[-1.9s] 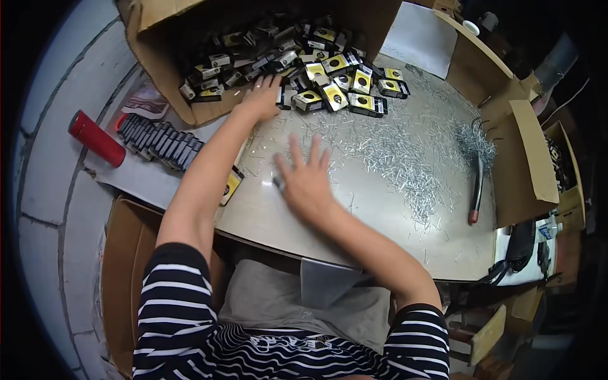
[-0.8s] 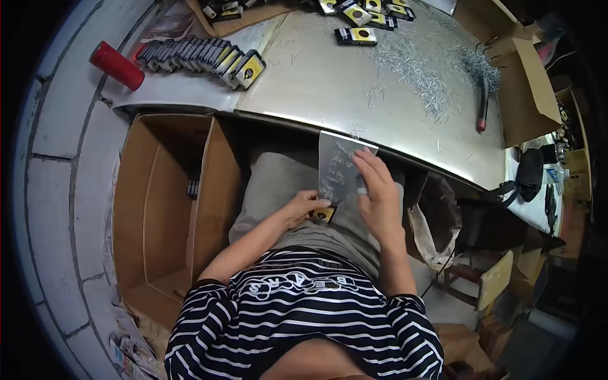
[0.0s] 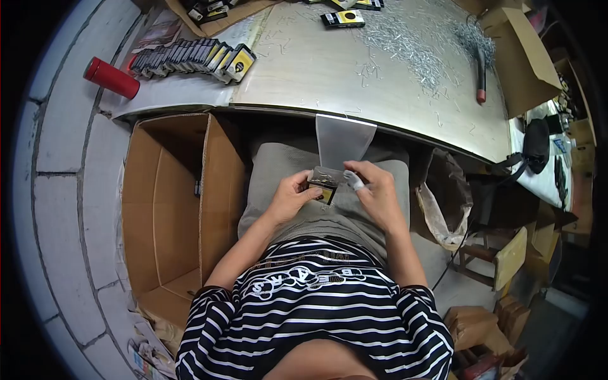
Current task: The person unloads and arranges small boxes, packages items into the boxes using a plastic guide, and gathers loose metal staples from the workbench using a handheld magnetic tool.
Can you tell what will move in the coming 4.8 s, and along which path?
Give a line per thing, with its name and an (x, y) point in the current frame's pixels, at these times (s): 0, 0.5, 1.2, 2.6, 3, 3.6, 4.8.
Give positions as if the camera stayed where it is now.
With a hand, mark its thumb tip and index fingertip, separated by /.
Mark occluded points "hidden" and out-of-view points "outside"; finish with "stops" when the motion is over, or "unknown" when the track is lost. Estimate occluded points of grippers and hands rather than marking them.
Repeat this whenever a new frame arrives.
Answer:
small yellow and black box: (323, 191) (331, 169) (319, 190) (247, 67) stops
small yellow and black box: (344, 19) (344, 19) (344, 19) (346, 11) (300, 144) (324, 199) (329, 197)
left hand: (320, 190)/(324, 177) (314, 167)/(302, 137) (331, 192)/(314, 164) (348, 23)/(339, 5) (291, 149)/(288, 130) (331, 186)/(331, 187) (328, 198)/(334, 180)
right hand: (354, 180)/(349, 164) (364, 155)/(355, 145) (335, 167)/(328, 163) (400, 64)/(382, 49) (397, 100)/(384, 83) (350, 108)/(341, 83) (351, 182)/(341, 165)

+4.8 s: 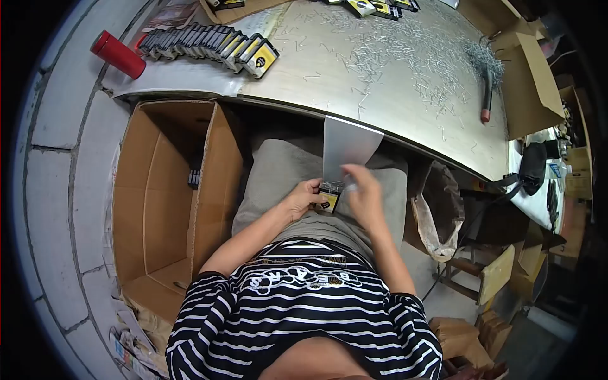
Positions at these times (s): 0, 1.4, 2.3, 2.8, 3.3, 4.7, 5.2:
small yellow and black box: (328, 199) (331, 188) (320, 194) (324, 158) hidden (260, 69) (260, 69)
small yellow and black box: (361, 7) (361, 7) (361, 7) (361, 7) outside (327, 197) (316, 193)
left hand: (327, 201)/(334, 183) (343, 203)/(342, 170) (323, 197)/(303, 145) (327, 141)/(326, 127) (356, 6)/outside (331, 192)/(334, 179) (313, 194)/(310, 171)
right hand: (353, 187)/(345, 169) (356, 159)/(337, 141) (331, 179)/(326, 171) (342, 151)/(341, 124) (386, 79)/(377, 56) (364, 191)/(354, 169) (359, 188)/(351, 175)

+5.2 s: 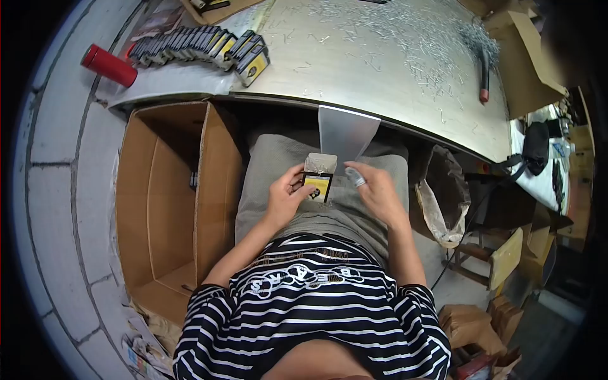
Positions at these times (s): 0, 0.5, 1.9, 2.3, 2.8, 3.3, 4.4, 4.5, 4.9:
small yellow and black box: (316, 185) (317, 193) hidden hidden (272, 53) stops
small yellow and black box: hidden hidden outside (316, 29) (330, 191) (328, 190) (326, 173) (325, 174) (329, 180)
left hand: (312, 186)/(308, 163) (325, 201)/(315, 179) outside (336, 26)/outside (335, 179)/(333, 178) (330, 187)/(333, 174) (321, 174)/(321, 148) (324, 175)/(319, 143) (335, 192)/(323, 153)
right hand: (359, 177)/(349, 164) (332, 172)/(315, 150) (328, 21)/(329, 4) (366, 83)/(353, 54) (340, 116)/(331, 81) (349, 188)/(334, 167) (355, 159)/(351, 146) (354, 162)/(352, 146) (362, 150)/(344, 140)

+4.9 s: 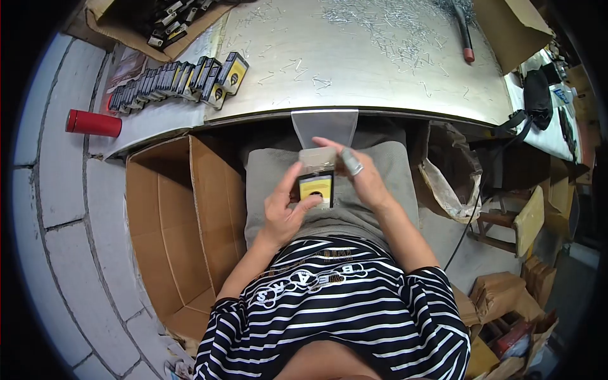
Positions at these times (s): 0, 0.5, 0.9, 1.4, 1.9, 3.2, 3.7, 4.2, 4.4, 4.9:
small yellow and black box: (316, 186) (313, 194) (323, 191) (276, 123) (235, 65) stops
small yellow and black box: hidden hidden hidden outside (262, 135) (323, 197) (324, 189) (320, 160) (328, 155) (321, 184)
left hand: (320, 200)/(299, 163) (314, 198)/(285, 161) (318, 177)/(308, 149) outside (252, 129)/(250, 105) (324, 197)/(327, 179) (316, 192)/(318, 177) (289, 190)/(272, 156) (295, 177)/(279, 147) (320, 200)/(299, 168)
right hand: (336, 152)/(318, 144) (312, 182)/(305, 177) (329, 175)/(317, 162) (333, 8)/outside (357, 77)/(337, 43) (336, 199)/(315, 184) (338, 193)/(328, 180) (351, 145)/(339, 134) (353, 143)/(342, 136) (346, 151)/(314, 150)

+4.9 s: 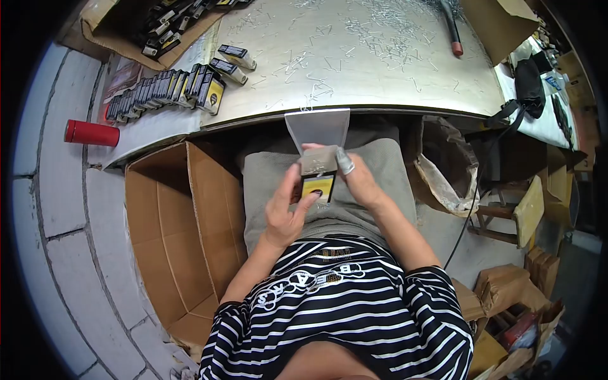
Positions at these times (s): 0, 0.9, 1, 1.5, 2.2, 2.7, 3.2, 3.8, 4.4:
small yellow and black box: (237, 57) (237, 57) (237, 57) (237, 57) (237, 57) (237, 57) (233, 79) (239, 83) (239, 83)
small yellow and black box: (229, 71) (229, 71) (229, 71) (229, 71) (229, 71) (229, 71) (226, 82) (226, 87) (226, 87)
small yellow and black box: (317, 183) (311, 199) (311, 199) (308, 200) (309, 201) (266, 176) (214, 91) stops
large cardboard carton: (152, 27) (152, 27) (152, 27) (152, 27) (152, 27) (152, 27) (152, 27) outside (181, 2)
left hand: (316, 198)/(294, 167) (314, 206)/(292, 171) (313, 203)/(292, 170) (305, 196)/(277, 161) (305, 196)/(281, 158) (251, 165)/(244, 150) (206, 67)/(195, 66) (94, 51)/(92, 57) (99, 106)/(88, 109)
right hand: (338, 147)/(308, 149) (307, 181)/(302, 166) (306, 186)/(298, 167) (311, 176)/(300, 174) (309, 181)/(303, 174) (242, 106)/(246, 74) (230, 105)/(232, 61) outside outside

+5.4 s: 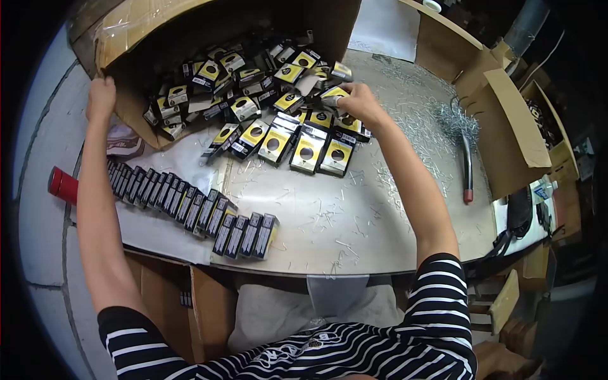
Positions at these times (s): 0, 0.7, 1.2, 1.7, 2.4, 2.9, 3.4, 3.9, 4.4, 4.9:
small yellow and black box: (334, 96) (293, 347) (288, 368) (324, 334) (321, 339) (334, 330) (346, 358) (332, 363) (350, 363) (296, 266)
large cardboard carton: (219, 52) (199, 334) stops
left hand: (109, 77)/(104, 86) (292, 335)/(294, 316) (289, 365)/(290, 352) (326, 322)/(327, 317) (320, 339)/(322, 326) (320, 355)/(309, 329) (341, 359)/(329, 339) (326, 357)/(320, 346) (341, 358)/(334, 335) (313, 271)/(305, 261)
right hand: (337, 102)/(334, 91) (360, 326)/(364, 303) (379, 234)/(381, 208) (333, 291)/(324, 268) (355, 332)/(347, 321) (362, 316)/(353, 309) (364, 341)/(337, 325) (338, 352)/(333, 347) (357, 354)/(350, 347) (417, 281)/(414, 261)

